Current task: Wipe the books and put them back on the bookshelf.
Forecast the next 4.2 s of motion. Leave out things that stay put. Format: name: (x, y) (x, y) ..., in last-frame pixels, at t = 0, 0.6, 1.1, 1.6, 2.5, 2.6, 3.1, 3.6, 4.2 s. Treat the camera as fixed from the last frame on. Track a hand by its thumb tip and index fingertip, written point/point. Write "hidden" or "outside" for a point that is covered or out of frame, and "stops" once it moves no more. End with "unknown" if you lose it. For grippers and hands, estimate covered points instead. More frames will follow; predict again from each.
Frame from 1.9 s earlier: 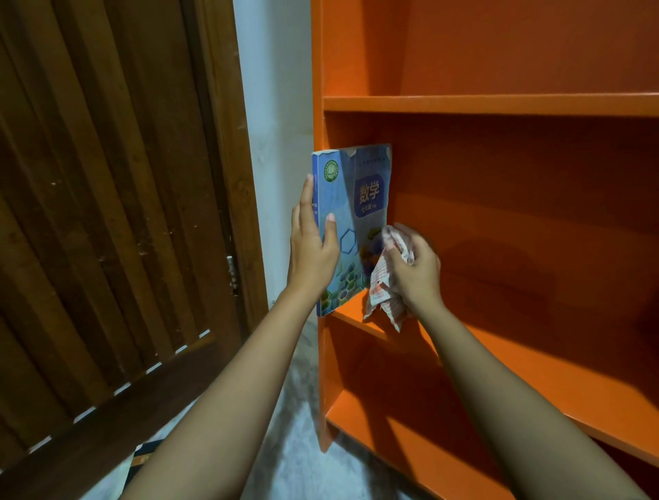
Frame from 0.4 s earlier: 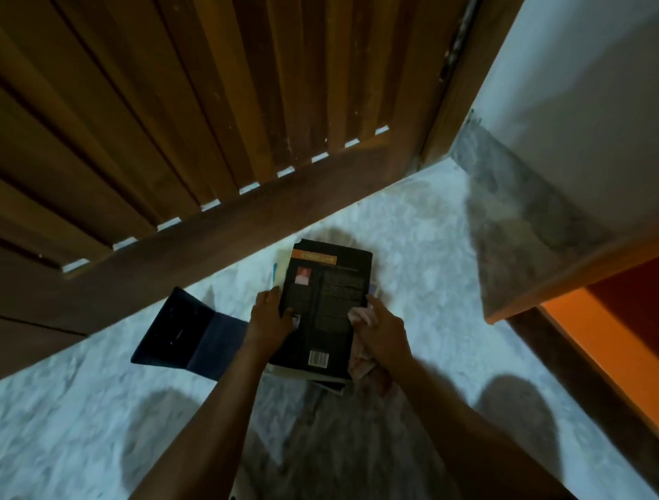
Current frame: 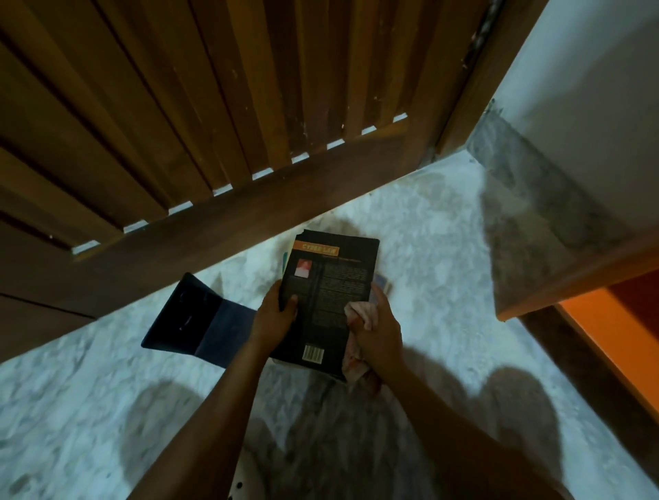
white cloth with red stripes: (358, 338) (417, 306) outside outside outside outside hidden outside outside
black Cyber Law book: (327, 303) (345, 260) outside hidden hidden hidden hidden hidden hidden
left hand: (299, 293)/(294, 281) (288, 226)/(273, 192) unknown
right hand: (347, 308)/(364, 278) (401, 269)/(423, 220) outside outside outside outside unknown

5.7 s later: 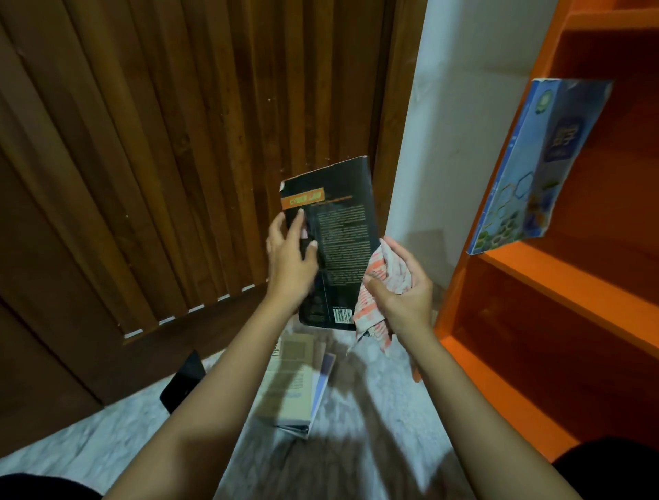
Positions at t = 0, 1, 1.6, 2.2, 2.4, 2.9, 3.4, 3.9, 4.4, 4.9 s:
white cloth with red stripes: (379, 293) (349, 300) (379, 241) (333, 302) (356, 300) (360, 315) (449, 282) (583, 258) (558, 239) (548, 218)
black Cyber Law book: (335, 245) (336, 265) (346, 258) (344, 237) (321, 234) (317, 238) (405, 240) (532, 212) (530, 204) (525, 189)
left hand: (314, 239)/(298, 207) (293, 223)/(285, 195) (304, 215)/(298, 186) (304, 204)/(288, 184) (274, 202)/(259, 184) (267, 204)/(254, 185) (371, 181)/(372, 147) (517, 154)/(528, 106) (537, 158)/(542, 113) (537, 148)/(532, 104)
right hand: (366, 277)/(383, 240) (350, 274)/(361, 237) (391, 210)/(402, 191) (341, 278)/(342, 248) (360, 284)/(366, 261) (365, 291)/(370, 266) (447, 247)/(462, 215) (597, 217)/(624, 188) (572, 204)/(580, 191) (562, 186)/(579, 171)

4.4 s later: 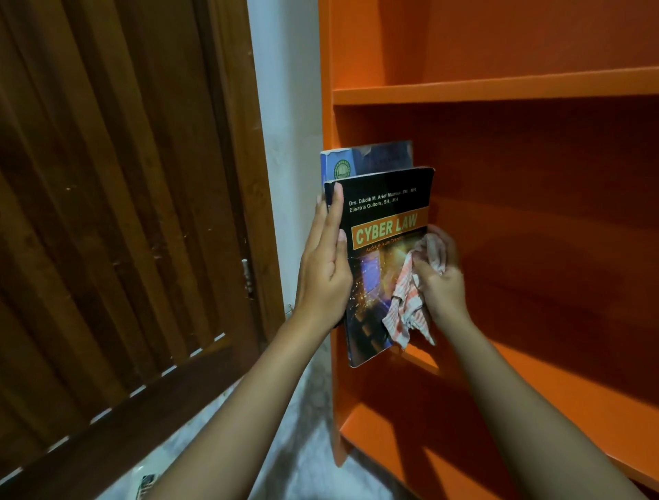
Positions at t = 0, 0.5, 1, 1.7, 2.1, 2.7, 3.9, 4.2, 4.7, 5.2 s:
white cloth with red stripes: (410, 294) (398, 272) (393, 283) (404, 280) (358, 294) (217, 473) outside outside (209, 478) (237, 459)
black Cyber Law book: (381, 260) (374, 243) (370, 243) (368, 245) (345, 259) stops
pale green Kompilasi Hukum Telematika book: outside outside outside outside outside outside outside outside (111, 496) (97, 474)
left hand: (345, 230)/(332, 186) (351, 216)/(328, 175) (348, 218)/(324, 176) (347, 217)/(328, 167) (271, 245)/(268, 214) (143, 463)/(145, 447) outside outside/(121, 499) (94, 471)/(92, 446) (92, 426)/(78, 395)
right hand: (411, 257)/(417, 242) (400, 240)/(412, 223) (399, 264)/(411, 238) (413, 246)/(426, 224) (356, 253)/(371, 223) (204, 450)/(213, 425) outside/(190, 490) outside/(192, 493) (203, 441)/(223, 441) (235, 424)/(238, 400)

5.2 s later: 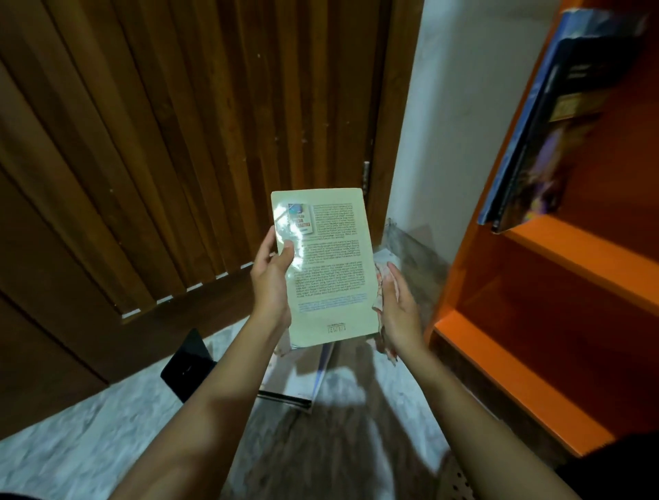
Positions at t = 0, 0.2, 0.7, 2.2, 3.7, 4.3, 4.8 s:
white cloth with red stripes: (383, 304) (398, 285) (354, 159) (353, 282) (351, 274) (345, 270) (352, 188)
pale green Kompilasi Hukum Telematika book: (325, 266) (338, 262) (364, 253) (294, 239) (324, 277) (325, 264) (325, 262)
left hand: (295, 247)/(283, 224) (303, 239)/(290, 216) (330, 225)/(313, 198) (265, 228)/(244, 207) (332, 204)/(292, 160) (289, 196)/(262, 169) (266, 194)/(247, 167)
right hand: (388, 278)/(384, 264) (405, 270)/(400, 259) (341, 170)/(346, 137) (353, 290)/(346, 261) (319, 296)/(341, 236) (338, 265)/(355, 231) (344, 192)/(351, 163)

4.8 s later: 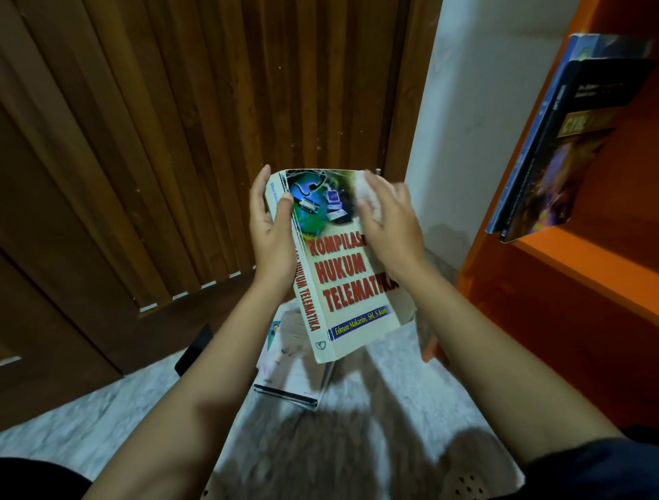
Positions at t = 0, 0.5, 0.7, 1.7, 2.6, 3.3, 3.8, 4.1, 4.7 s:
white cloth with red stripes: (367, 194) (375, 274) (344, 305) (625, 215) (604, 195) (607, 204) outside (586, 134) (344, 311)
pale green Kompilasi Hukum Telematika book: (340, 263) (325, 263) (318, 261) (650, 159) (623, 146) (628, 146) outside (554, 162) (554, 162)
left hand: (286, 197)/(269, 171) (278, 209)/(255, 188) (269, 210)/(245, 188) (574, 82)/(582, 10) (613, 89)/(595, 43) (606, 112)/(595, 44) (603, 84)/(601, 9) (485, 135)/(473, 100) (293, 319)/(286, 310)
right hand: (359, 198)/(366, 170) (365, 265)/(369, 243) (335, 308)/(330, 281) (601, 193)/(639, 153) (600, 157)/(588, 175) (600, 180)/(631, 161) outside (572, 135)/(589, 101) (337, 313)/(337, 303)

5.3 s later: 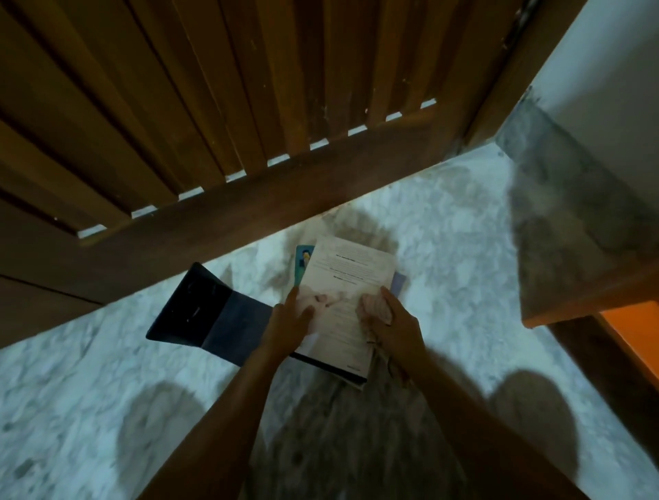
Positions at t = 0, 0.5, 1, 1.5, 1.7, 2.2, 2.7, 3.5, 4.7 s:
white cloth with red stripes: (374, 314) (354, 325) (381, 301) outside hidden hidden hidden hidden hidden
white book with veiled woman cover: (338, 307) (317, 313) (331, 289) hidden hidden hidden hidden hidden hidden
left hand: (315, 302)/(300, 287) (284, 301)/(280, 290) (298, 256)/(297, 220) unknown
right hand: (363, 307)/(385, 288) (342, 319)/(354, 295) (369, 291)/(389, 260) unknown

